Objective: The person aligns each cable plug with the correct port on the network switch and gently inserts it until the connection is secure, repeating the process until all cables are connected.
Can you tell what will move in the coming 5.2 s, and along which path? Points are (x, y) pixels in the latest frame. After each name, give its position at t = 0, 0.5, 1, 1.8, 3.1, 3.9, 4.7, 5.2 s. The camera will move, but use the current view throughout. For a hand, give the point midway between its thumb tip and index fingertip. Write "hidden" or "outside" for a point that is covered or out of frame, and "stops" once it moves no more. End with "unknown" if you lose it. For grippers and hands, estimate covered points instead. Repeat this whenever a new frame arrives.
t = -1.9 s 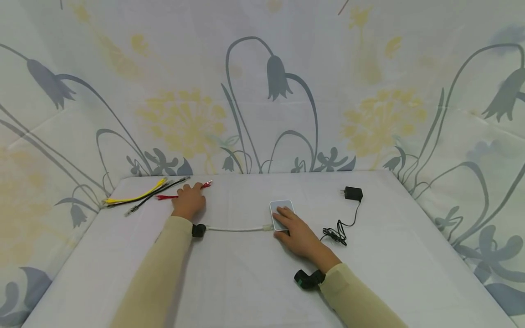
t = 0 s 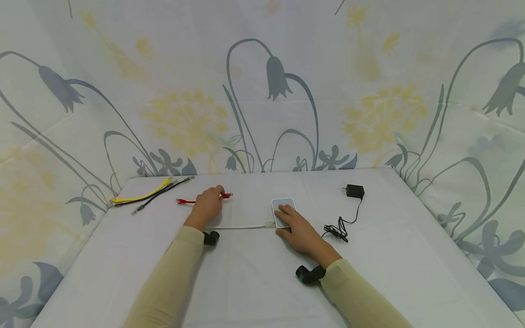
red ethernet cable: (204, 200) (212, 203) (218, 206) (228, 210) (237, 215) (240, 217) stops
left hand: (226, 196) (236, 197) (242, 201) (252, 206) (261, 214) (264, 218) stops

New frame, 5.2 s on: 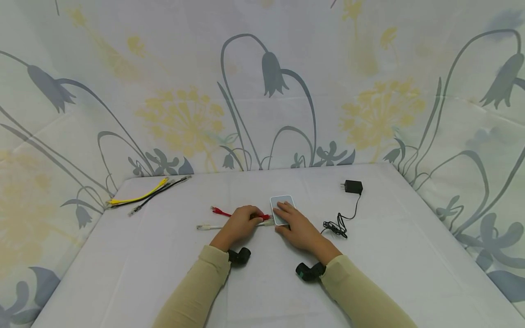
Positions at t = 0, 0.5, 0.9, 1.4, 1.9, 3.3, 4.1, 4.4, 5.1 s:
left hand: (266, 217) (266, 218) (266, 218) (267, 218) (267, 217) (269, 217) (269, 218) (268, 218) (252, 218)

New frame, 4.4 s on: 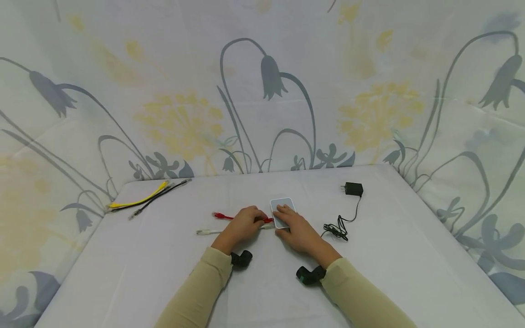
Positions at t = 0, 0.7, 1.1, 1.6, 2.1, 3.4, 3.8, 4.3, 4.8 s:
left hand: (268, 220) (252, 220) (240, 220) (230, 216) (218, 209) (192, 193) (189, 191) stops

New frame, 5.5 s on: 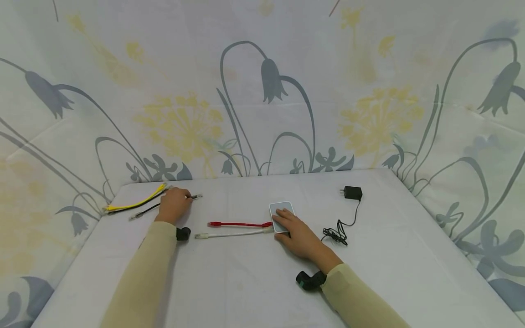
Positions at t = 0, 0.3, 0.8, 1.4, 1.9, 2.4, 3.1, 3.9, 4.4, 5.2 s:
black ethernet cable: (164, 202) (167, 203) (170, 206) (174, 205) (181, 200) (193, 193) (215, 194) (221, 202) (224, 205) (227, 211)
left hand: (194, 199) (196, 199) (201, 198) (205, 195) (212, 188) (221, 185) (237, 192) (246, 200) (249, 205) (252, 211)

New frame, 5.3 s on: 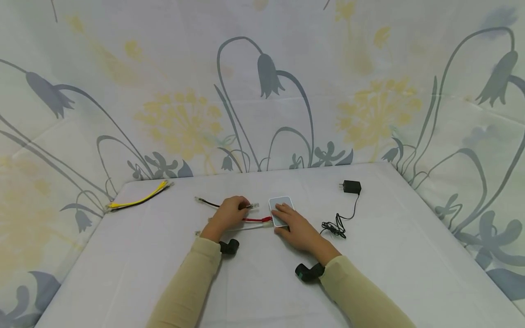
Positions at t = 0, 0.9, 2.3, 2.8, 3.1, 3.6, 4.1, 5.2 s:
black ethernet cable: (226, 207) (227, 209) (233, 211) (233, 213) stops
left hand: (252, 207) (255, 211) (260, 212) (261, 213) stops

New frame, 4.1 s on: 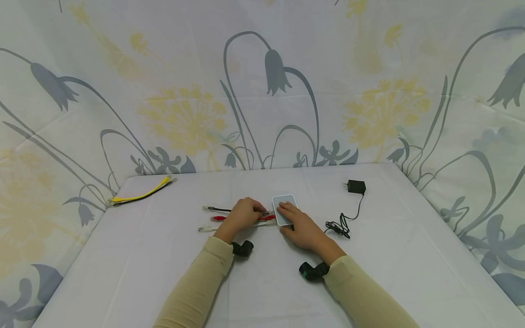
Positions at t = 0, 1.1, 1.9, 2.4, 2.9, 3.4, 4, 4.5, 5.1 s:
left hand: (266, 212) (268, 212) (269, 212) (268, 210) (265, 208) (259, 204) (248, 200) (237, 198) (219, 195)

